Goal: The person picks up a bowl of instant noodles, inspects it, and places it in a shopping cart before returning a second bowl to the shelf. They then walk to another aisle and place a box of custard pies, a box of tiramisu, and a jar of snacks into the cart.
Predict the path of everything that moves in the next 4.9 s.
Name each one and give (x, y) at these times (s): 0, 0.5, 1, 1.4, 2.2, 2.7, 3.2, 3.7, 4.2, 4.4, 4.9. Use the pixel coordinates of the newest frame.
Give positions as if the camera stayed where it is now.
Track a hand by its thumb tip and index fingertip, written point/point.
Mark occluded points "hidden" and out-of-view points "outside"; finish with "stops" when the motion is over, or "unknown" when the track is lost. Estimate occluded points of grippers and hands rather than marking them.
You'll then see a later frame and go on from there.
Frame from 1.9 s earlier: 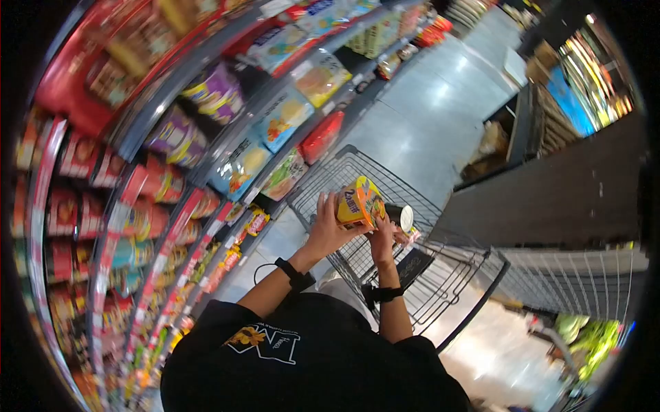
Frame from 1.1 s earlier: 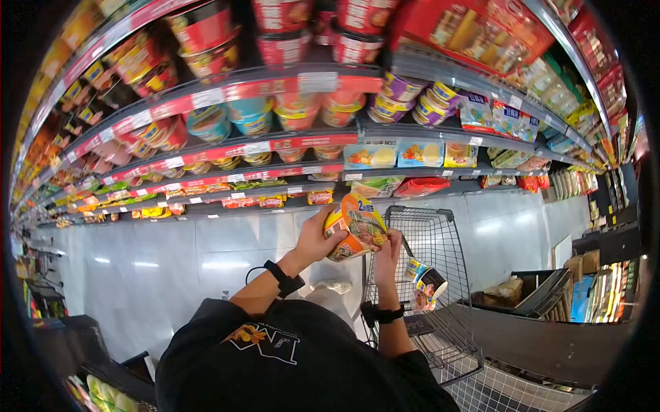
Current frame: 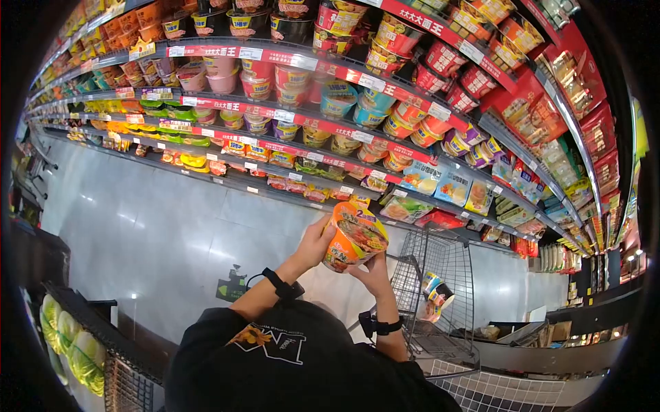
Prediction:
orange and yellow instant noodle bowl: (355, 236) (324, 259) (219, 212) (154, 183) (137, 112) (139, 104) (124, 105) (114, 108) (98, 126) (92, 144) (79, 150)
left hand: (334, 226)/(342, 217) (300, 254)/(309, 244) (187, 202)/(205, 196) (126, 183)/(139, 174) (124, 122)/(122, 112) (128, 112)/(129, 100) (109, 109)/(119, 97) (101, 115)/(113, 103) (83, 132)/(98, 115) (77, 148)/(90, 130) (65, 155)/(77, 138)
right hand: (345, 268)/(366, 237) (316, 292)/(335, 259) (209, 244)/(227, 209) (145, 210)/(160, 178) (127, 128)/(146, 109) (131, 116)/(151, 97) (115, 113)/(135, 99) (103, 116)/(120, 102) (88, 137)/(104, 124) (84, 157)/(99, 146) (72, 163)/(85, 151)

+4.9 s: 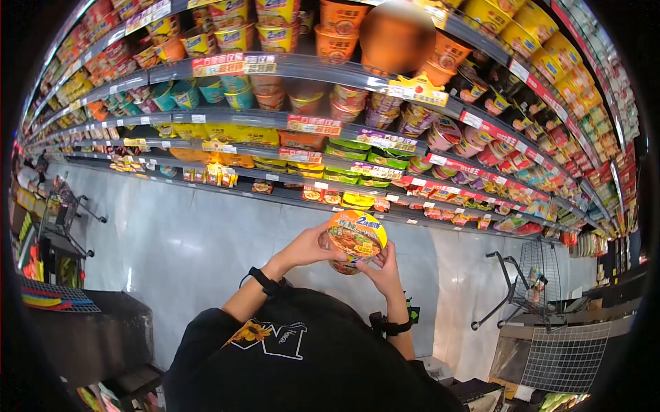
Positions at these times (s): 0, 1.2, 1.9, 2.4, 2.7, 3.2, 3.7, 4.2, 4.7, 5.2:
orange and yellow instant noodle bowl: (356, 239) (192, 118) (175, 46) (171, 30) (170, 29) (176, 27) (170, 34) (170, 34) hidden hidden
left hand: (344, 257)/(343, 219) (178, 139)/(181, 111) (158, 67)/(160, 50) (157, 39)/(162, 29) (162, 36)/(162, 27) (171, 29)/(172, 24) (174, 59)/(173, 56) (212, 100)/(213, 100) (305, 147)/(306, 147) (385, 171)/(383, 173)
right hand: (356, 265)/(377, 240) (192, 143)/(214, 114) (167, 73)/(191, 36) (164, 57)/(189, 24) (167, 50)/(190, 23) (179, 35)/(193, 22) (193, 69)/(199, 59) (242, 144)/(250, 144) (327, 239)/(334, 241) (410, 242)/(413, 245)

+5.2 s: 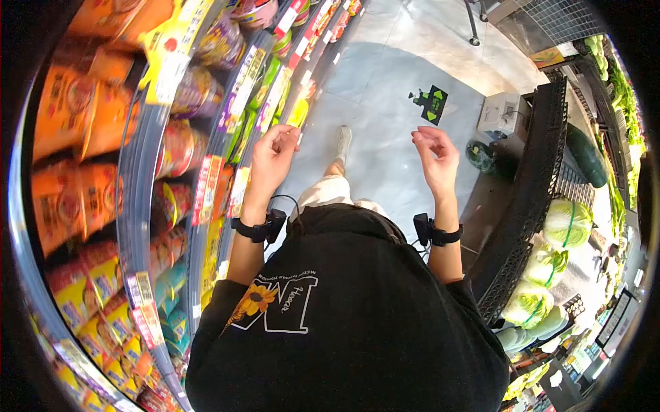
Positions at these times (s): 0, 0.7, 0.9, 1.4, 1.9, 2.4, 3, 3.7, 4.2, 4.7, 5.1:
left hand: (298, 132)/(298, 133) outside outside outside outside outside outside outside outside outside outside
right hand: (416, 137)/(420, 131) (478, 41)/(480, 44) (490, 33)/(491, 36) outside outside outside outside outside outside outside outside

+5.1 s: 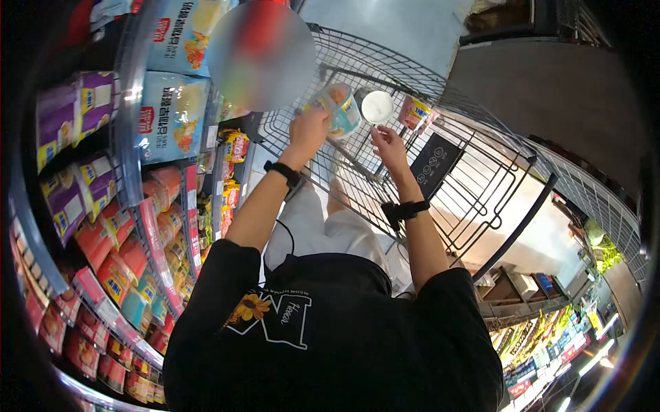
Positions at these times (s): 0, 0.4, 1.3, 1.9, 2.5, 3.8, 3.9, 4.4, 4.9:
teal instant noodle bowl: (334, 111) (353, 138) (232, 248) (225, 321) (259, 338) (209, 318) (198, 314) (169, 308) (154, 292)
left hand: (332, 118)/(331, 116) (347, 211)/(348, 193) (247, 340)/(181, 322) (219, 368)/(205, 358) (241, 381)/(238, 370) (216, 372)/(198, 366) (211, 371)/(191, 364) (191, 367)/(170, 364) (169, 352)/(157, 352)
right hand: (371, 130)/(378, 128) (384, 159)/(377, 142) (259, 282)/(246, 254) (252, 358)/(241, 355) (281, 375)/(276, 378) (229, 360)/(220, 355) (216, 355)/(208, 352) (197, 357)/(177, 351) (177, 354)/(154, 344)

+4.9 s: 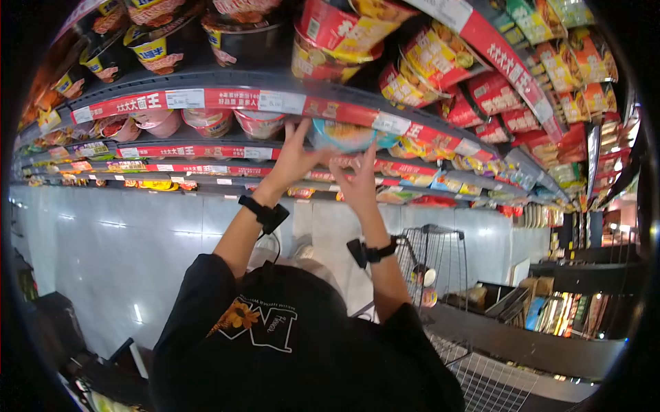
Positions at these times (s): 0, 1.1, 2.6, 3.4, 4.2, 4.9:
teal instant noodle bowl: (342, 134) (332, 117) stops
black instant noodle bowl: (424, 276) (424, 276) (424, 276) (424, 276) (421, 276) (456, 269)
left hand: (332, 149)/(316, 111) (348, 210)/(345, 191) (458, 295)/(457, 286) (450, 272)/(443, 270) (428, 274)/(419, 269) (462, 268)/(447, 262)
right hand: (333, 165)/(371, 137) (383, 265)/(387, 260) (437, 339)/(434, 340) (464, 292)/(460, 293) (429, 281)/(421, 283) (464, 279)/(464, 283)

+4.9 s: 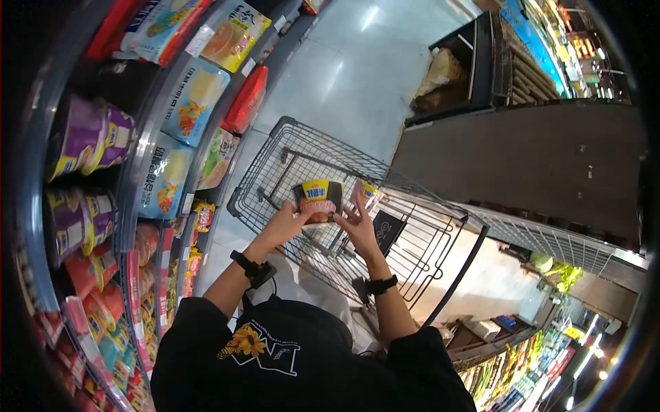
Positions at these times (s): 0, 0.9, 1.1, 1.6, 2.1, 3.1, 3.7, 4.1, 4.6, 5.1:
black instant noodle bowl: (319, 201) (308, 295) (295, 310) (266, 343) (225, 393) outside outside outside outside outside
left hand: (312, 210)/(295, 213) (320, 323)/(292, 304) (314, 342)/(283, 323) (286, 375)/(262, 358) outside/(230, 399) outside outside outside outside outside
right hand: (336, 216)/(358, 194) (336, 320)/(336, 292) (324, 331)/(319, 305) (293, 355)/(286, 339) (246, 404)/(234, 392) outside/(260, 411) outside outside outside outside

